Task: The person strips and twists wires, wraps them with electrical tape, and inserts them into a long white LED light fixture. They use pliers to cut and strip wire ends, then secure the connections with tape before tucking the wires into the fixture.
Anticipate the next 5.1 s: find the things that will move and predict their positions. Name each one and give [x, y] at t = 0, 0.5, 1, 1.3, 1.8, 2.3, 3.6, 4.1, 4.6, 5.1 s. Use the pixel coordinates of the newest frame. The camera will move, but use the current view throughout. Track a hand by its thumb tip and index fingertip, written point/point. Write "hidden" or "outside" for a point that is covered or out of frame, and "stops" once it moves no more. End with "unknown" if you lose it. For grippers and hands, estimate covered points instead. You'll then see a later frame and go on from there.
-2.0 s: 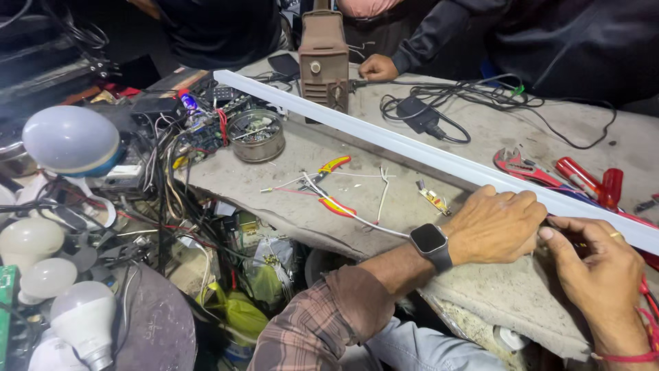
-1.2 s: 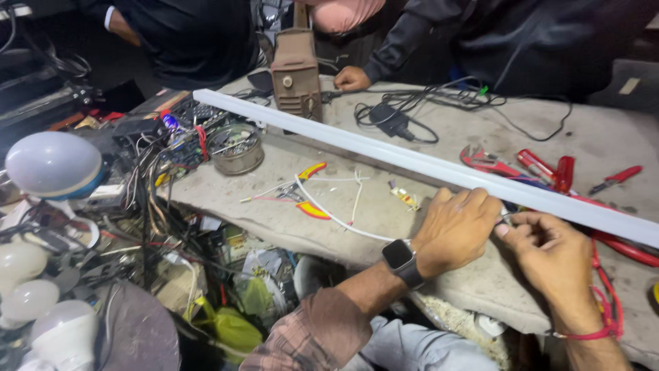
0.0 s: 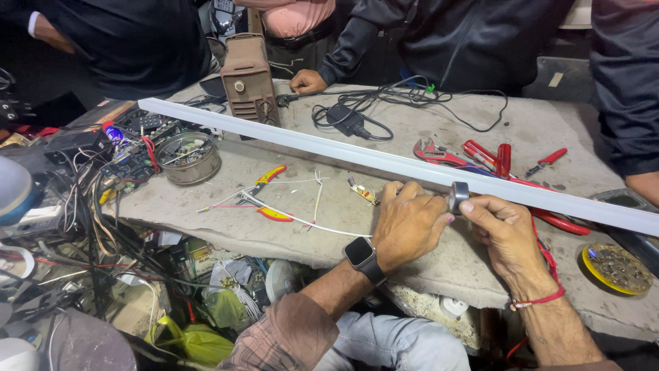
black electrical tape roll: [459, 197] [462, 217] [445, 225] [440, 228] [434, 220] hidden hidden [444, 215] [423, 217] [411, 222]
white cable with small driver board: [345, 233] [336, 231] [357, 242] [310, 231] [308, 234] [311, 239] [314, 248] [310, 248] [294, 252] [303, 257]
left hand: [450, 220]/[442, 210] [443, 221]/[445, 210] [442, 210]/[437, 221] [434, 215]/[426, 219] [436, 208]/[424, 221] [438, 210]/[425, 220] [442, 218]/[442, 229] [436, 233]/[429, 229] [412, 240]/[408, 226] [418, 249]/[418, 240]
right hand: [469, 208]/[463, 209] [481, 195]/[466, 210] [452, 234]/[443, 235] [446, 238]/[440, 233] [437, 228]/[440, 229] [434, 226]/[435, 225] [439, 229]/[440, 229] [438, 226]/[440, 218] [433, 239]/[435, 228] [433, 236]/[442, 218]

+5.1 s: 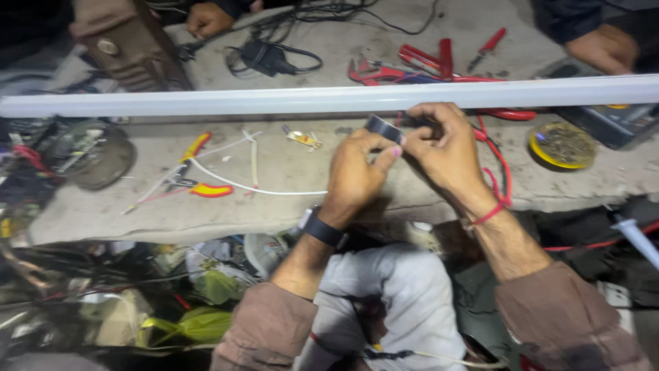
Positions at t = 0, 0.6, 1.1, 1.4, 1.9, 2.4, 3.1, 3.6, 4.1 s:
black electrical tape roll: [384, 130] [407, 134] [402, 148] [394, 144] [400, 144] [407, 144] [410, 147] [383, 132] [356, 121]
white cable with small driver board: [293, 193] [299, 185] [277, 189] [279, 188] [284, 191] [278, 193] [270, 197] [263, 195] [270, 193]
left hand: [396, 152]/[394, 145] [391, 142]/[388, 135] [397, 130]/[392, 135] [396, 129]/[393, 128] [385, 127]/[387, 126] [383, 123]/[384, 124] [373, 136]/[360, 117] [373, 148]/[355, 118] [368, 150]/[364, 146]
right hand: [406, 138]/[411, 118] [398, 147]/[412, 150] [410, 154]/[411, 146] [395, 139]/[402, 142] [389, 131]/[408, 155] [389, 135]/[407, 150] [385, 143]/[405, 141] [391, 139]/[393, 135] [380, 131]/[378, 119]

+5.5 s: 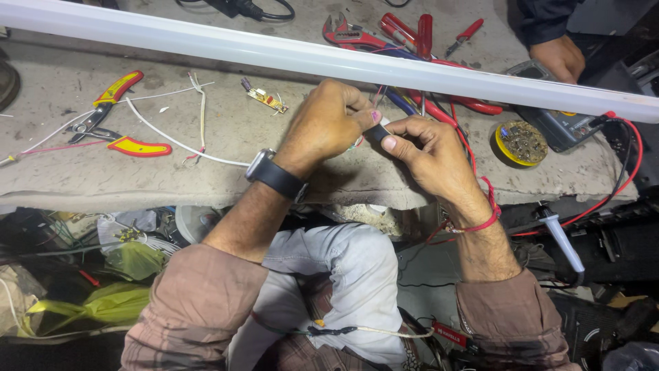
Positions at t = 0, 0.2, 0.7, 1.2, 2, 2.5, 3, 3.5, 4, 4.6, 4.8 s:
black electrical tape roll: [377, 134] [385, 131] [405, 117] [400, 115] [389, 117] [375, 127] [381, 132] [386, 135] [380, 125] [373, 113] [370, 108]
white cable with small driver board: [243, 164] [255, 162] [284, 154] [269, 150] [258, 152] [230, 162] [234, 167] [230, 168] [226, 171] [230, 171] [234, 176]
left hand: [373, 115]/[365, 121] [384, 111]/[370, 110] [387, 100]/[369, 97] [380, 97]/[369, 87] [373, 101]/[362, 90] [362, 111]/[357, 99] [360, 110]/[346, 103] [368, 116]/[349, 99] [373, 127]/[352, 131] [365, 122]/[347, 129] [361, 124]/[350, 130]
right hand: [386, 144]/[384, 134] [389, 137]/[388, 125] [388, 113]/[393, 110] [383, 112]/[391, 109] [374, 109]/[387, 114] [362, 117]/[372, 125] [368, 120]/[377, 123] [372, 126]/[376, 129] [385, 129]/[381, 127] [374, 120]/[376, 124] [368, 121]/[379, 112]

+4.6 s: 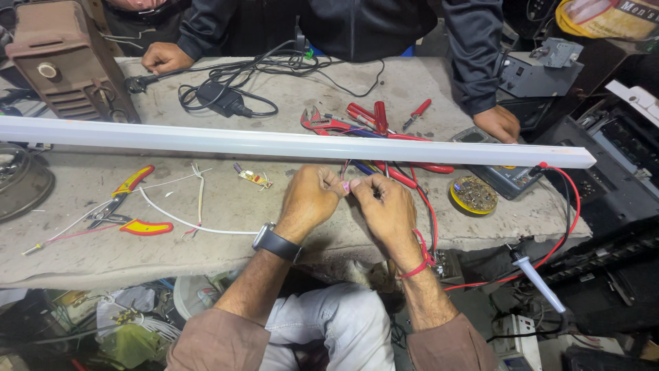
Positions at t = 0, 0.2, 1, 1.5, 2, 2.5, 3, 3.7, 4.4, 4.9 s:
black electrical tape roll: [358, 178] [355, 175] hidden hidden [457, 225] [460, 211] stops
left hand: [349, 185]/[336, 193] [346, 187]/[338, 193] [344, 192]/[339, 189] [350, 194]/[338, 192] [352, 216]/[345, 209] [347, 198]/[342, 187] [350, 191]/[329, 151] [345, 189]/[343, 147] [330, 210]/[318, 194] [309, 211]/[298, 202]
right hand: [355, 184]/[359, 187] [351, 185]/[359, 177] [351, 190]/[354, 196] [391, 247]/[395, 247] [445, 241]/[458, 221] [349, 178]/[354, 189] [351, 174]/[355, 182] [354, 175]/[353, 182] [360, 172]/[361, 167] [331, 201]/[319, 183]

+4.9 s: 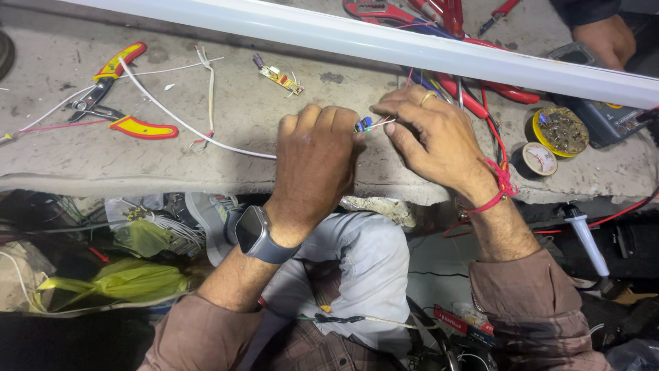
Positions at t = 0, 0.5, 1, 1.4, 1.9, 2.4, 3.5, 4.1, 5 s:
white cable with small driver board: [257, 156] [245, 141] [216, 125] [254, 128] [254, 128] [254, 128] [237, 107] outside outside
long white LED tube fixture: [309, 30] [309, 30] [309, 30] [306, 27] [325, 23] [318, 2] [314, 11] stops
left hand: [362, 142]/[351, 127] [341, 130]/[338, 104] [301, 131]/[297, 110] [217, 12]/outside outside outside [180, 106]/[172, 78] outside outside
right hand: [391, 131]/[378, 104] [391, 114]/[384, 110] [395, 111]/[395, 87] [414, 72]/[427, 15] [436, 23]/[436, 19] [417, 27]/outside [263, 91]/[258, 79] outside outside

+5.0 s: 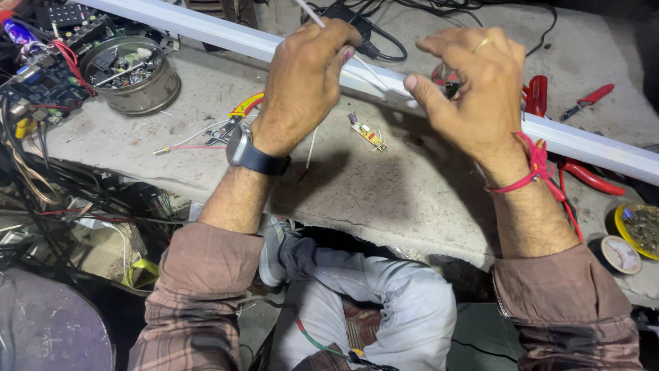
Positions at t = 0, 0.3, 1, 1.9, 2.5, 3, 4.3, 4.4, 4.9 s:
white cable with small driver board: [357, 60] [411, 25] [424, 182] [409, 151] [397, 134] [383, 117] [395, 144] [393, 145] [410, 136]
left hand: [345, 50]/[354, 37] [400, 104]/[407, 94] [406, 167]/[399, 166] [413, 162]/[428, 152] [381, 115]/[385, 129] [309, 108]/[303, 113] [399, 156]/[377, 154] [396, 159]/[373, 159] [428, 148]/[409, 167]
right hand: [409, 82]/[422, 49] [426, 63]/[426, 64] [480, 184]/[508, 151] [437, 157]/[434, 150] [416, 156]/[420, 145] [442, 173]/[457, 137] [435, 159]/[428, 143] stops

